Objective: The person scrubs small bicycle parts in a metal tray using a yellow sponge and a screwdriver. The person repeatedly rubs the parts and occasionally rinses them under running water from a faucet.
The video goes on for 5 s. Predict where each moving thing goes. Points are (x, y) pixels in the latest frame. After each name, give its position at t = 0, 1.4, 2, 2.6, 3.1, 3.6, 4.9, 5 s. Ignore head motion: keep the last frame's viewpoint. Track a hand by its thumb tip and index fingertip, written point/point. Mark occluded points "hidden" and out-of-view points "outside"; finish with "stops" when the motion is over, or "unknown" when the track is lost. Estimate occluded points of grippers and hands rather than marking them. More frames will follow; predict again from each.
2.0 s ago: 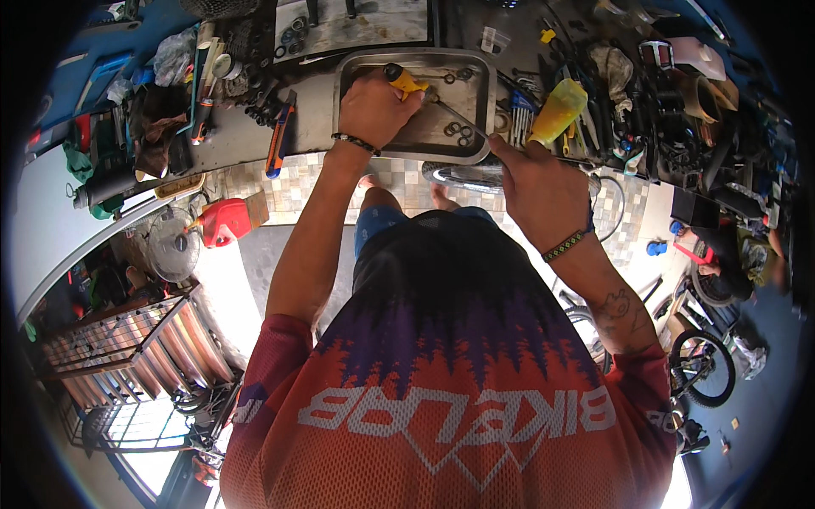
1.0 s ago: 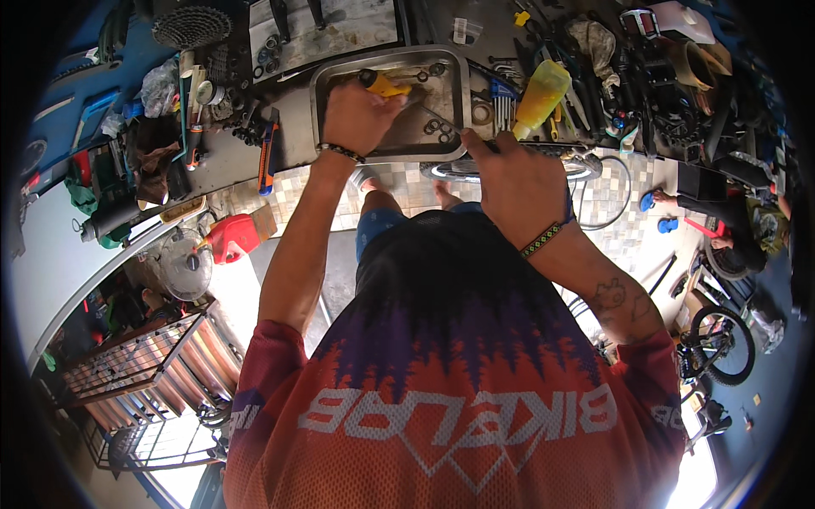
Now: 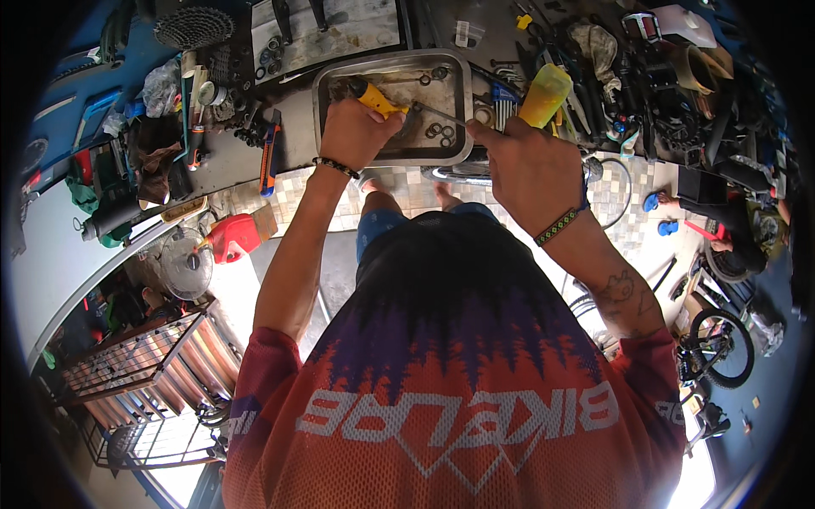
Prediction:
yellow brush with black-tipped handle: (376, 99) (390, 87) (395, 92) (392, 91) (390, 89) (386, 89) (384, 100) (388, 99)
left hand: (397, 110)/(375, 124) (405, 100)/(382, 102) (409, 105)/(380, 107) (408, 106)/(385, 106) (404, 105)/(380, 110) (403, 108)/(378, 111) (396, 111)/(381, 104) (398, 108)/(379, 100)
right hand: (497, 154)/(473, 127) (500, 167)/(484, 142) (509, 170)/(483, 141) (506, 173)/(480, 140) (505, 170)/(483, 141) (501, 169)/(481, 143) (484, 165)/(463, 137) (484, 165)/(464, 139)

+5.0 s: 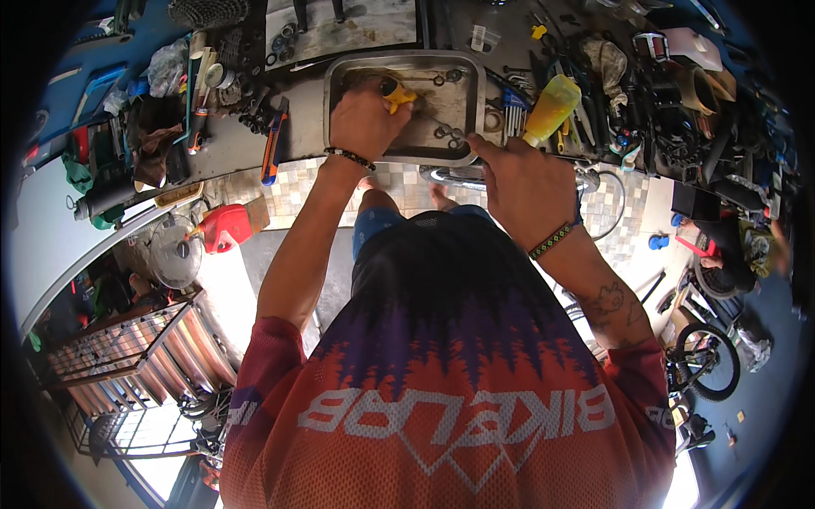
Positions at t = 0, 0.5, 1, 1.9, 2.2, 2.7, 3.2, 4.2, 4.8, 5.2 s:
yellow brush with black-tipped handle: (399, 95) (376, 96) (407, 88) (377, 92) (406, 105) (395, 92) (388, 98) (386, 90) (388, 86) (381, 83)
black-handled screwdriver: (470, 139) (481, 131) (480, 136) (489, 122) (481, 147) (478, 146) (478, 147) (475, 148) (484, 127) (485, 126)
small dark metal ring: (439, 80) (439, 80) (439, 80) (435, 87) (434, 112) (420, 112) (418, 113) (416, 114) (425, 105) (430, 99)
left hand: (408, 106)/(389, 96) (400, 108)/(378, 121) (417, 102)/(394, 103) (398, 111)/(376, 107) (414, 112)/(395, 114) (411, 111)/(386, 102) (402, 106)/(378, 112) (409, 106)/(387, 116) stops
right hand: (493, 168)/(474, 140) (506, 163)/(487, 135) (505, 166)/(488, 142) (510, 154)/(496, 127) (505, 176)/(489, 150) (502, 176)/(485, 149) (500, 176)/(484, 147) (498, 178)/(482, 151) (510, 150)/(492, 127) (510, 149)/(490, 127)

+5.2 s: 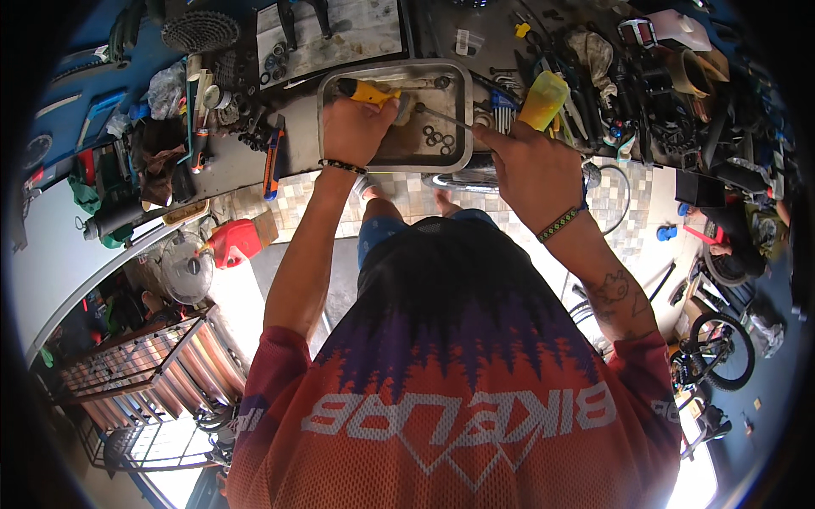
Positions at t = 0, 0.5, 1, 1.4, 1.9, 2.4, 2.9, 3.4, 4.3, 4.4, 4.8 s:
yellow brush with black-tipped handle: (372, 94) (395, 95) (387, 95) (386, 96) (389, 104) (363, 104) (400, 108) (398, 107) (365, 100) (362, 103) (376, 107)
black-handled screwdriver: (474, 130) (475, 138) (476, 136) (477, 136) (481, 137) (476, 140) (482, 141) (492, 140) (479, 142) (475, 142) (467, 150)
right hand: (499, 151)/(478, 130) (502, 167)/(479, 141) (504, 164)/(483, 139) (507, 166)/(487, 141) (515, 165)/(493, 142) (506, 167)/(485, 145) (508, 171)/(491, 147) (521, 167)/(502, 145) (504, 171)/(487, 144) (499, 169)/(482, 142) (493, 177)/(475, 153)

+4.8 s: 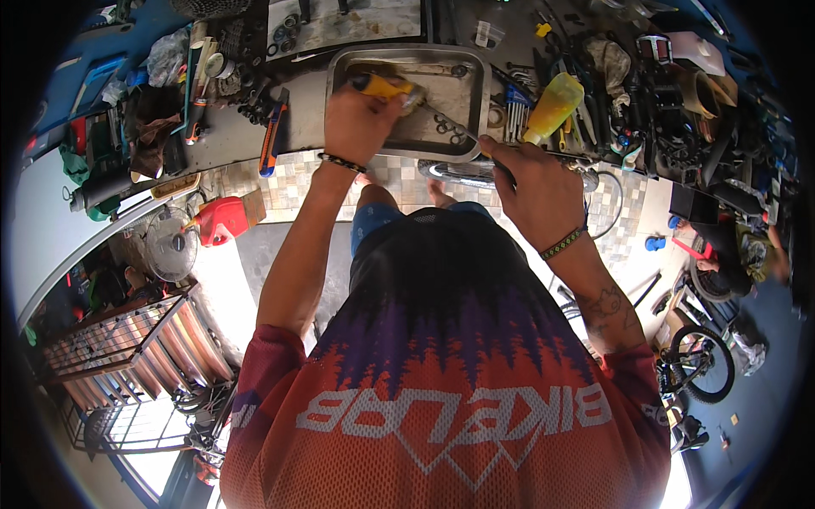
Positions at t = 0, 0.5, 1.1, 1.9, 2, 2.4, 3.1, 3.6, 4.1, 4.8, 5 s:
yellow brush with black-tipped handle: (386, 89) (397, 85) (378, 91) (399, 83) (409, 87) (389, 87) (372, 84) (377, 81) (374, 82) (398, 82) (398, 82)
black-handled screwdriver: (479, 141) (480, 145) (478, 145) (484, 139) (489, 142) (496, 143) (512, 123) (493, 132) (493, 139) stops
small black round cap: (458, 70) (458, 70) (458, 70) (458, 70) (458, 70) (458, 70) (458, 70) (447, 85) (435, 99) stops
left hand: (405, 100)/(389, 108) (414, 93)/(393, 95) (406, 109)/(390, 118) (410, 99)/(388, 94) (414, 101)/(392, 92) (406, 102)/(386, 105) (392, 98)/(369, 104) (395, 100)/(371, 105) (395, 100)/(371, 104) (416, 101)/(393, 102) (415, 100)/(391, 103)
right hand: (502, 171)/(486, 145) (500, 175)/(486, 146) (503, 173)/(487, 147) (509, 168)/(491, 143) (508, 169)/(492, 144) (518, 171)/(502, 145) (530, 158)/(520, 127) (515, 165)/(503, 138) (512, 169)/(501, 141) stops

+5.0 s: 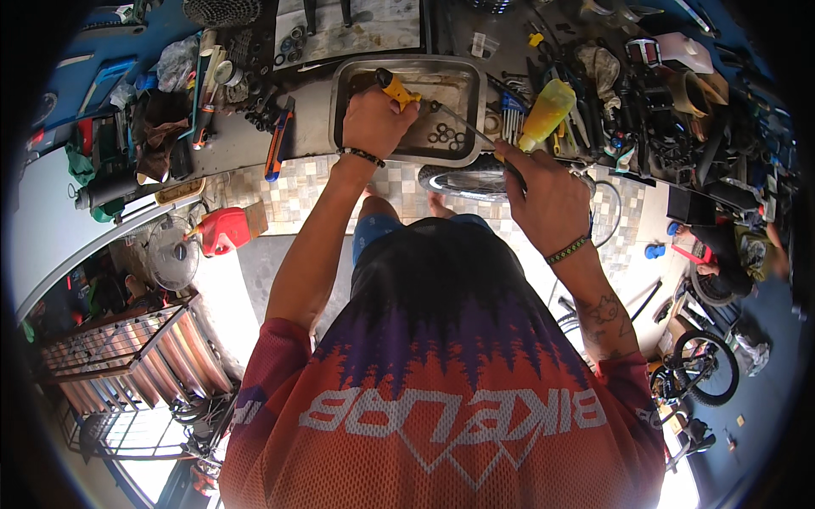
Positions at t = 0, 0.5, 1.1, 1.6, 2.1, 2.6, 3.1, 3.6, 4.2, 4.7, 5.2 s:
yellow brush with black-tipped handle: (399, 92) (378, 92) (386, 92) stops
black-handled screwdriver: (493, 144) (478, 143) (482, 144) (496, 135) (497, 130) (478, 143) stops
left hand: (415, 109)/(393, 112) (403, 106)/(385, 123) (407, 108)/(382, 110) (402, 107)/(378, 110) (399, 107)/(376, 111) (400, 106)/(376, 111) (402, 107)/(380, 109) stops
right hand: (511, 176)/(500, 146) (499, 173)/(484, 146) (502, 173)/(488, 146) (513, 169)/(501, 141) (511, 166)/(499, 140) (498, 173)/(485, 145) stops

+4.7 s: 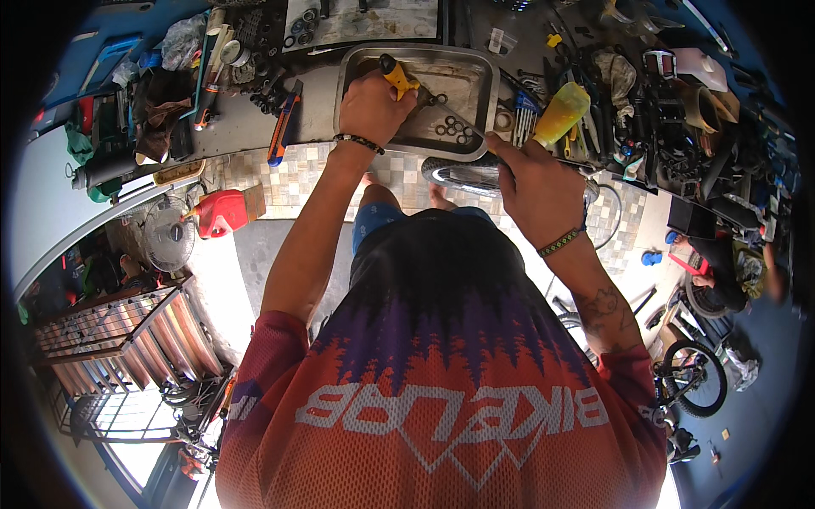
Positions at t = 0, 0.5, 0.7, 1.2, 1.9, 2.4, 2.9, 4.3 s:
yellow brush with black-tipped handle: (399, 79) (399, 78) (398, 79) (398, 78) (412, 81) (392, 86) (418, 94) (391, 82)
small dark metal ring: hidden (432, 100) (446, 89) stops
left hand: (413, 97)/(390, 95) (414, 95)/(391, 94) (413, 96)/(391, 95) (413, 96)/(390, 95) (420, 97)/(402, 88) (412, 101)/(391, 113) (418, 107)/(401, 87) (407, 98)/(392, 99)

